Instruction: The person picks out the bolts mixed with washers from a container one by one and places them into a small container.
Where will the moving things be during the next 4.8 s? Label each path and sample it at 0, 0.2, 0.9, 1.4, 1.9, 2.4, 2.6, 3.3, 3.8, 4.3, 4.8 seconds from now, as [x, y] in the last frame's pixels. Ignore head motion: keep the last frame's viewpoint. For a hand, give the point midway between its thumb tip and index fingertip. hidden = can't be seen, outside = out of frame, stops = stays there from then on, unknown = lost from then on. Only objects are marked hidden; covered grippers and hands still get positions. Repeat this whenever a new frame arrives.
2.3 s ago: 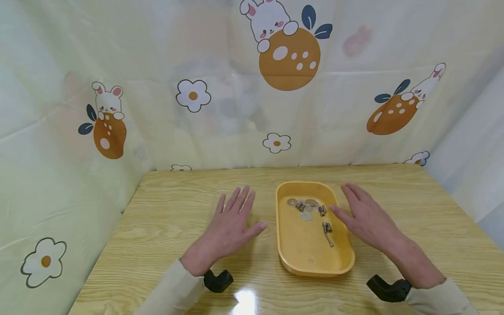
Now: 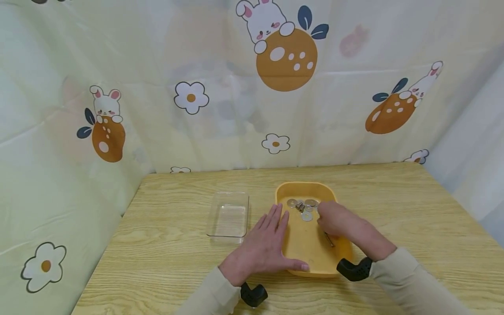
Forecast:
long thin silver bolt: [330, 242] [330, 242] hidden hidden hidden hidden hidden [305, 230] [303, 225] [300, 219] [298, 218]
right hand: [327, 221] [325, 223] [324, 230] [324, 238] [323, 235] [313, 234] [310, 234] [305, 221] [304, 217] [302, 212] [298, 209]

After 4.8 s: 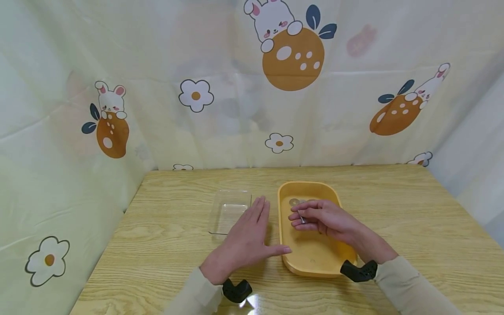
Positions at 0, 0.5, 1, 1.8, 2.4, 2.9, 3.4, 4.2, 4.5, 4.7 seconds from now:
long thin silver bolt: [302, 218] [297, 217] [292, 216] [271, 212] [249, 211] [238, 212] hidden hidden hidden hidden
left hand: [287, 221] [271, 212] [254, 209] [240, 211] [237, 213] stops
right hand: [301, 209] [297, 208] [293, 207] [271, 204] [250, 203] [240, 205] [243, 207] [241, 212] stops

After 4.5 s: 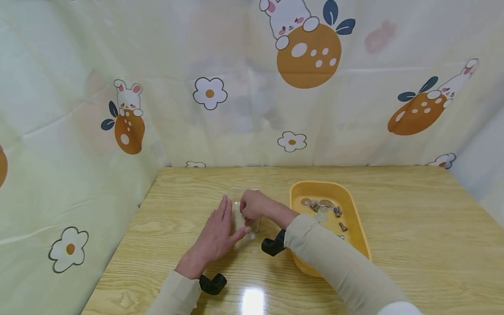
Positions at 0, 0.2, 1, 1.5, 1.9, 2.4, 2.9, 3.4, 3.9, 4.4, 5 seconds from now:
right hand: [252, 213] [252, 213] [253, 208] [255, 203] [262, 201] [278, 200] [294, 199] [311, 199] [322, 200] [328, 204] [338, 216]

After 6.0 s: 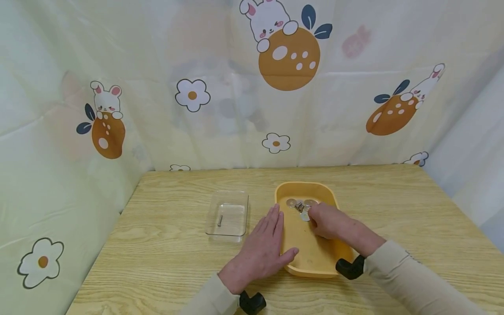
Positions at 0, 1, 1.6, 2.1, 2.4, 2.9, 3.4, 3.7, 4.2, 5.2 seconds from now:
short thick silver bolt: hidden hidden hidden hidden hidden [303, 220] [301, 218] [299, 217] [296, 213] [287, 208]
right hand: [322, 227] [323, 230] [311, 222] [307, 223] [306, 219] [304, 214] [301, 211] [299, 209] [295, 205] [287, 201]

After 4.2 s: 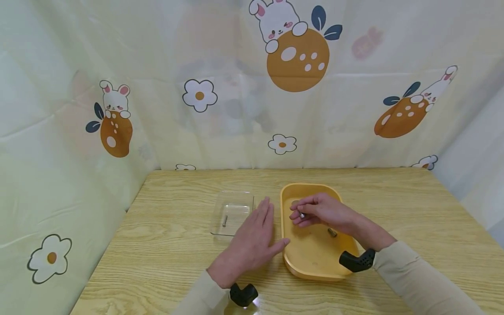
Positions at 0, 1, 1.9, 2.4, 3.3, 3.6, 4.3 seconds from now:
short thick silver bolt: [302, 215] [293, 211] [279, 209] [271, 208] [255, 214] [250, 215] hidden
left hand: [288, 218] [263, 211] unknown
right hand: [301, 207] [293, 202] [280, 203] [273, 202] [257, 206] [252, 209] [246, 211]

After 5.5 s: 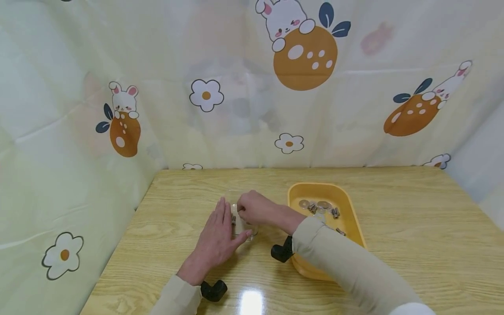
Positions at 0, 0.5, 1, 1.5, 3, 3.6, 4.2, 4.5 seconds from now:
left hand: [247, 216] [247, 216] [248, 213] [258, 211] [297, 221] [309, 230] stops
right hand: [250, 213] [250, 208] [259, 202] [276, 197] [315, 196] [324, 199] [319, 206] [319, 208]

